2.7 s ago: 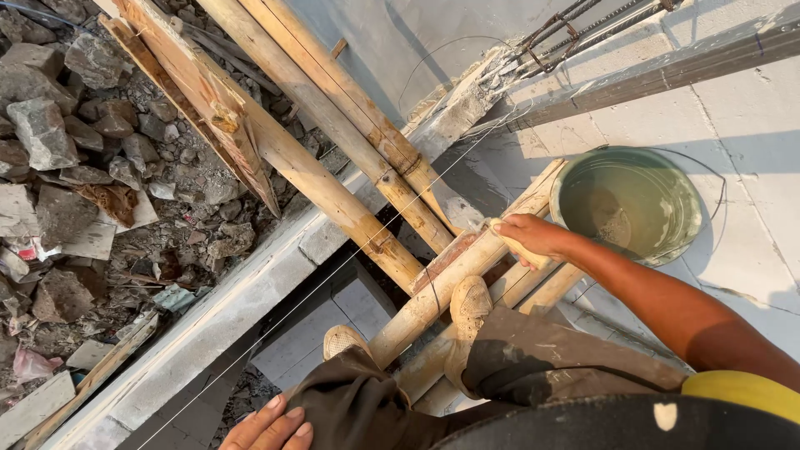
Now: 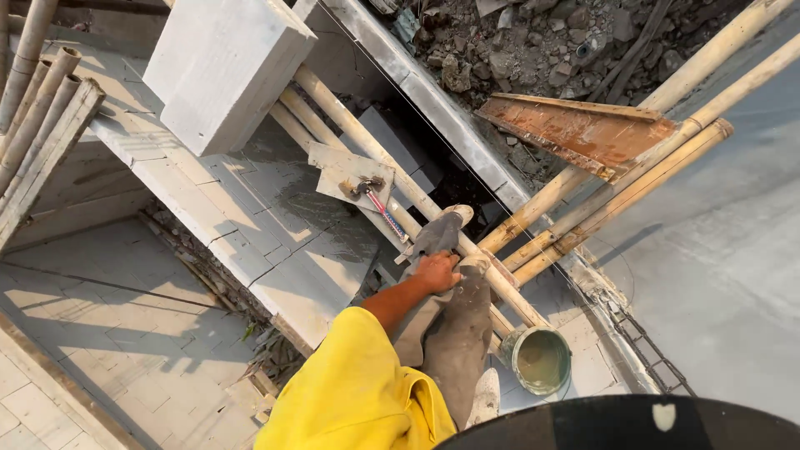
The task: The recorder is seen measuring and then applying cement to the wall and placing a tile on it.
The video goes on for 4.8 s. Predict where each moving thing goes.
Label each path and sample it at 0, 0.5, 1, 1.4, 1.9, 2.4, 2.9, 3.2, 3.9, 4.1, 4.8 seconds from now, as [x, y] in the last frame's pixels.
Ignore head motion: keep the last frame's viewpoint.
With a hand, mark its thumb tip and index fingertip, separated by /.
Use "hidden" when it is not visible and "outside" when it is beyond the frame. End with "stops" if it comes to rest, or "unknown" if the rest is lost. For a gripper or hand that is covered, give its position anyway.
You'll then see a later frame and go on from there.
steel trowel with pale wooden handle: hidden hidden [534, 432] [520, 381] [462, 301] [409, 230] [361, 164] [353, 121] outside outside outside
left hand: [464, 274]/[458, 259] [370, 317]/[375, 321] [336, 320]/[350, 332] [297, 335]/[325, 343] [250, 334]/[286, 337] [177, 352]/[212, 359] [124, 140]/[130, 162] [110, 86]/[99, 103] outside outside outside

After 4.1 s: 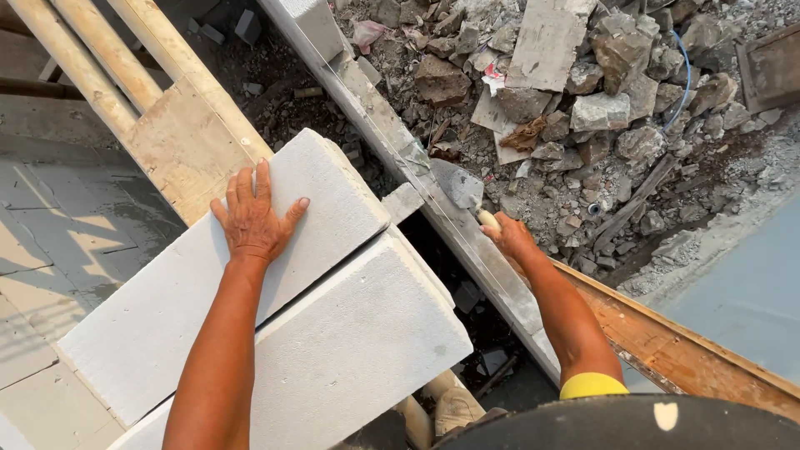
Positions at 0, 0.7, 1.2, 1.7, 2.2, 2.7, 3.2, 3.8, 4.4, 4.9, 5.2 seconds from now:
steel trowel with pale wooden handle: [464, 193] [470, 181] [398, 154] [368, 140] [366, 95] [359, 93] [333, 116] [369, 137] [460, 193] [485, 211] [476, 237]
right hand: [480, 229]/[494, 223] [490, 218]/[502, 215] [423, 181]/[434, 172] [396, 163]/[407, 154] [381, 123]/[395, 123] [375, 108]/[391, 112] [359, 131]/[372, 130] [402, 153]/[412, 143] [512, 220]/[510, 211] [519, 252]/[526, 242] [519, 262]/[522, 253]

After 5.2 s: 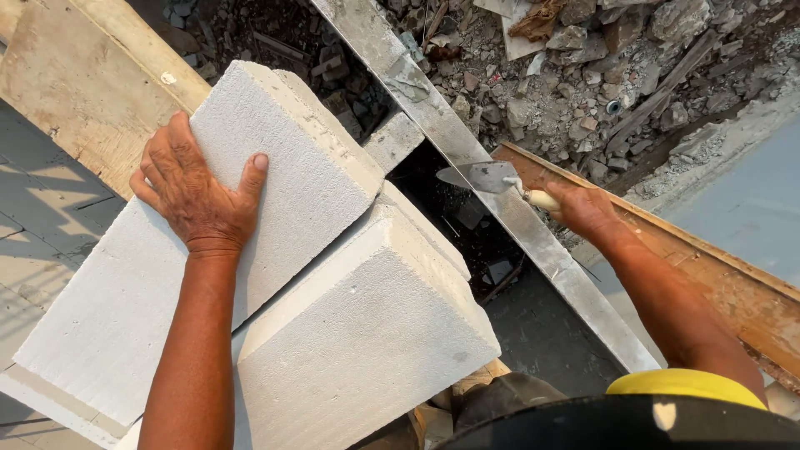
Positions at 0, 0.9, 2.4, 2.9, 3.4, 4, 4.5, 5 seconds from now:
steel trowel with pale wooden handle: [491, 179] [475, 174] [591, 331] [538, 303] [444, 207] [491, 229] [597, 341] [549, 296]
right hand: [544, 208]/[548, 196] [539, 208]/[538, 200] [571, 375]/[573, 382] [545, 359]/[555, 358] [447, 247]/[447, 248] [487, 285]/[492, 282] [589, 381]/[584, 387] unknown

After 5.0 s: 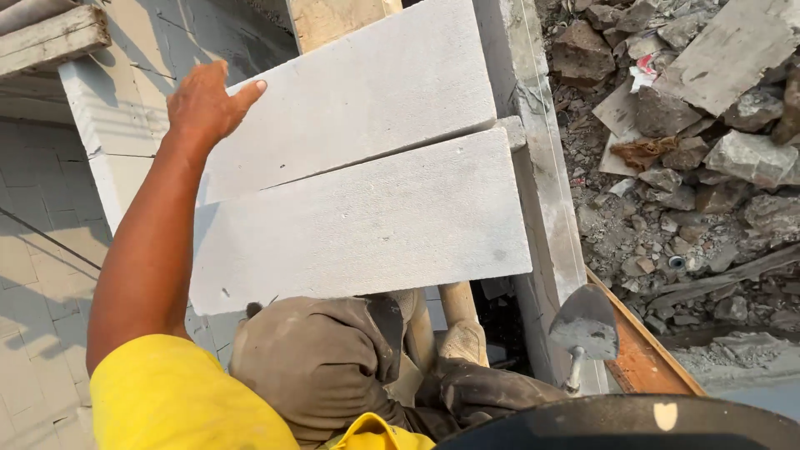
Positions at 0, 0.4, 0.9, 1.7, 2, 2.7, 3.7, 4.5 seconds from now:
steel trowel with pale wooden handle: [569, 291] [557, 130] [528, 98] outside outside [552, 115] [571, 119] [626, 114]
white aerated concrete block with small pit: [362, 225] [344, 231] [344, 237] [313, 131] [318, 77] stops
left hand: [264, 91]/[230, 83] [168, 204]/[164, 234] [175, 239]/[202, 253] [149, 151]/[171, 182] [159, 98]/[160, 145] [185, 215]/[218, 233] [209, 215]/[224, 244] [209, 244]/[221, 251]

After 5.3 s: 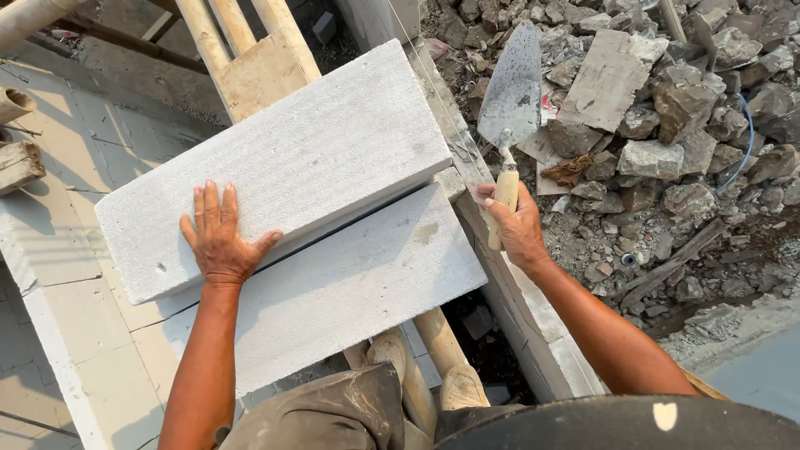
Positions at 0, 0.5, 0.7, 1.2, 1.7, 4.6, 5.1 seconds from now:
steel trowel with pale wooden handle: [510, 106] [439, 52] [438, 54] [452, 48] [436, 47] hidden hidden
white aerated concrete block with small pit: [275, 172] [270, 169] [277, 177] [273, 180] [264, 178] [217, 183] [217, 183]
left hand: [282, 234]/[230, 191] [125, 244]/[99, 269] [118, 243]/[140, 273] [100, 244]/[131, 276] [111, 233]/[90, 257] [248, 186]/[196, 165] [247, 183]/[189, 165]
right hand: [487, 200]/[487, 187] [448, 150]/[443, 134] [449, 144]/[445, 134] [446, 140]/[446, 130] [434, 153]/[437, 139] unknown

